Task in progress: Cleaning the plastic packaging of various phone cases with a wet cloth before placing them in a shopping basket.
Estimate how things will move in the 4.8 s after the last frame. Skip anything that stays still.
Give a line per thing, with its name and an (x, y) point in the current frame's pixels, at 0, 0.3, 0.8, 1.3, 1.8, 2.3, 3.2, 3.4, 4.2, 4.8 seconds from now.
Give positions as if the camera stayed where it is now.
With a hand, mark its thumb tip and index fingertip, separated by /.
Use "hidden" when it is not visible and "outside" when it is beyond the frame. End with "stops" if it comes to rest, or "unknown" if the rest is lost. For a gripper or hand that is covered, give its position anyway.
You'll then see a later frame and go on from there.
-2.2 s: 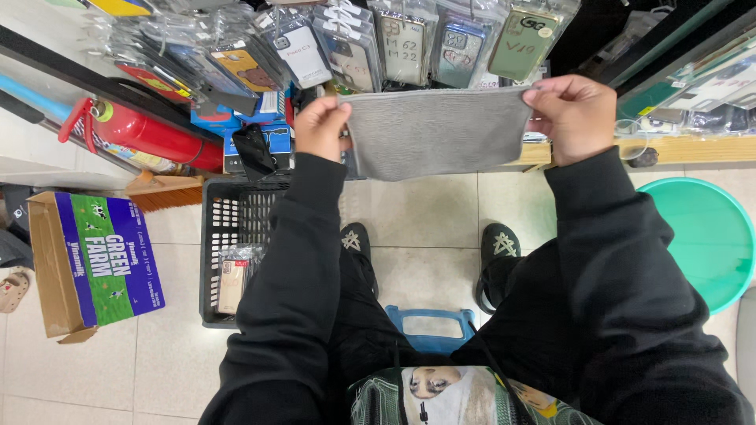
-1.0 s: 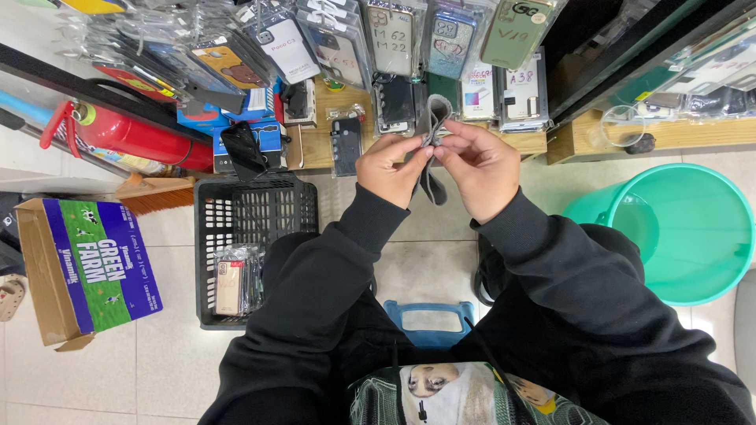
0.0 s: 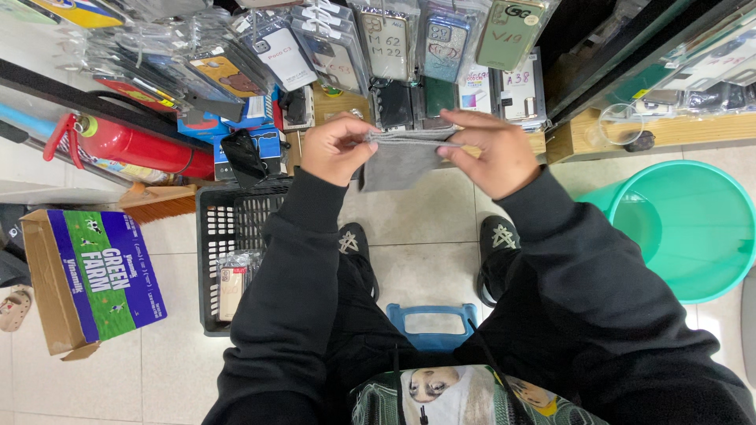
grey cloth: (404, 158) (424, 158) (419, 190) (398, 141) (405, 140) (391, 140) (426, 185) (446, 199) (455, 142) (486, 131)
black phone case in clear plastic: (345, 145) (345, 145) (345, 145) (345, 145) (345, 145) (345, 145) (345, 145) (345, 145) (345, 145) (318, 127)
left hand: (381, 146)/(378, 133) (384, 152)/(384, 131) (416, 164)/(408, 173) (350, 115)/(354, 126) (355, 115)/(364, 123) (353, 109)/(363, 113) (417, 186)/(406, 165) (426, 177)/(408, 158) (337, 103)/(339, 110) (338, 157)/(307, 148)
right hand: (440, 149)/(448, 153) (452, 143)/(458, 132) (437, 192)/(433, 177) (459, 147)/(454, 130) (458, 123)/(458, 99) (424, 147)/(408, 150) (446, 193)/(445, 178) (487, 183)/(447, 170) (490, 114)/(460, 105) (521, 98)/(510, 96)

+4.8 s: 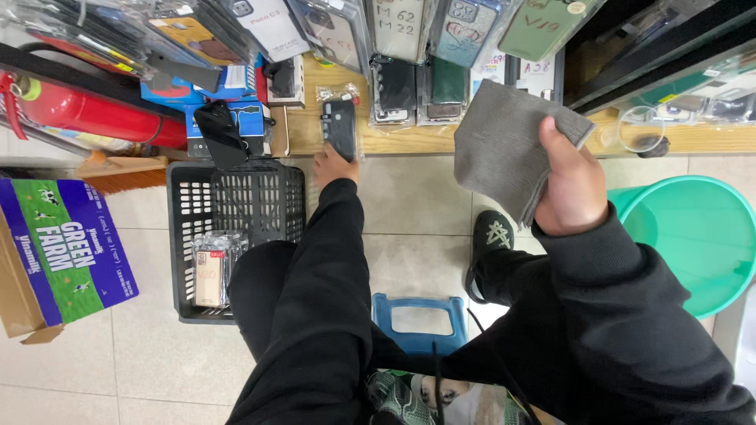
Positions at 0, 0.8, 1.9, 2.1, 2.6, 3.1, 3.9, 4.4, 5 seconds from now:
grey cloth: (510, 148) (468, 135) (476, 130) (458, 139) (422, 207) (505, 148) (416, 197) (457, 156) (419, 199)
black phone case in clear plastic: (339, 128) (424, 133) (459, 184) (449, 174) (401, 123) (443, 158) (420, 124) (459, 161) (405, 122)
left hand: (355, 158)/(324, 147) (424, 175)/(412, 161) (461, 203)/(463, 145) (439, 203)/(454, 151) (379, 138)/(402, 110) (435, 160)/(434, 136) (381, 135)/(412, 117) (417, 159)/(458, 150) (352, 137)/(381, 110)
right hand: (551, 118)/(538, 115) (475, 103)/(482, 125) (470, 178)/(470, 100) (437, 211)/(430, 136) (417, 267)/(391, 219) (506, 162)/(513, 129) (400, 256)/(386, 204) (425, 208)/(427, 145) (409, 252)/(387, 209)

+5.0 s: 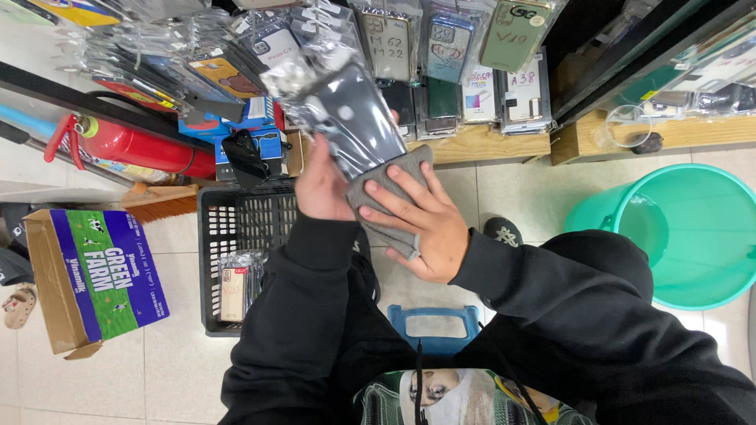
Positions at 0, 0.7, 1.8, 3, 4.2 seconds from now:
grey cloth: (390, 198) (451, 179) (412, 204) (436, 191) (428, 186)
black phone case in clear plastic: (354, 124) (381, 139) (317, 121) (328, 129) (375, 151)
left hand: (318, 140)/(346, 110) (406, 170)/(397, 155) (349, 144)/(348, 152) (337, 131)/(324, 132) (380, 152)/(353, 115)
right hand: (385, 254)/(358, 212) (475, 142)/(470, 155) (430, 181)/(417, 165) (461, 175)/(463, 189) (446, 197)/(414, 151)

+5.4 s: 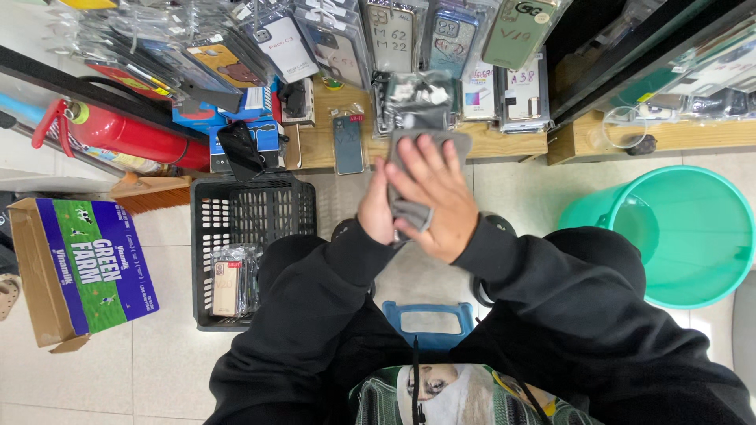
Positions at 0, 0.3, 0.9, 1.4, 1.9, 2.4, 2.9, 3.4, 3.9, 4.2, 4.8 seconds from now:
grey cloth: (425, 171) (456, 142) (413, 241) (436, 180) (429, 215) (444, 188) (456, 168) (399, 232) (457, 162) (447, 158) (384, 198)
black phone case in clear plastic: (418, 148) (441, 201) (359, 141) (415, 157) (372, 141) (409, 152) (422, 160) (349, 133) (434, 175) (430, 194) (345, 130)
left hand: (374, 152)/(416, 138) (440, 183)/(456, 142) (338, 136)/(365, 105) (417, 167)/(406, 121) (357, 121)/(338, 77) (412, 167)/(392, 119) (425, 167)/(399, 120) (337, 126)/(314, 91) (432, 181)/(416, 128) (417, 169)/(439, 122) (307, 112)/(332, 77)
right hand: (391, 227)/(384, 166) (448, 167)/(446, 100) (421, 265)/(385, 202) (444, 216)/(420, 152) (451, 230)/(449, 206) (451, 202)/(422, 152) (464, 180)/(436, 132) (405, 254)/(377, 207) (471, 185)/(444, 124) (440, 206)/(427, 131) (379, 255)/(360, 209)

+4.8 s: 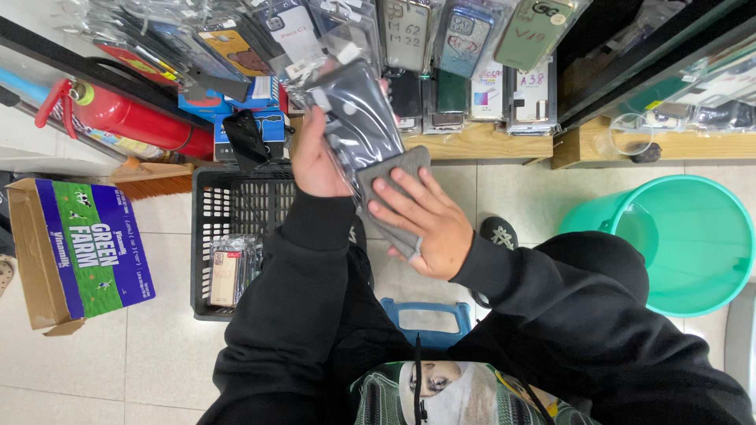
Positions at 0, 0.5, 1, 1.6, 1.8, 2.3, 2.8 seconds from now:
grey cloth: (393, 195) (424, 201) (442, 188) (420, 199) (463, 175) (431, 157) (428, 164)
black phone case in clear plastic: (358, 124) (357, 117) (401, 112) (370, 99) (381, 112) (428, 167) hidden
left hand: (321, 104)/(347, 70) (333, 105)/(315, 80) (374, 135)/(359, 113) (352, 118)/(335, 103) (365, 131)/(335, 103) (424, 174)/(431, 133) (432, 182)/(447, 169)
right hand: (386, 251)/(368, 204) (462, 159)/(454, 179) (468, 129)/(456, 148) (443, 172)/(440, 187) (480, 140)/(480, 159) (450, 217)/(422, 146) (436, 223)/(409, 164)

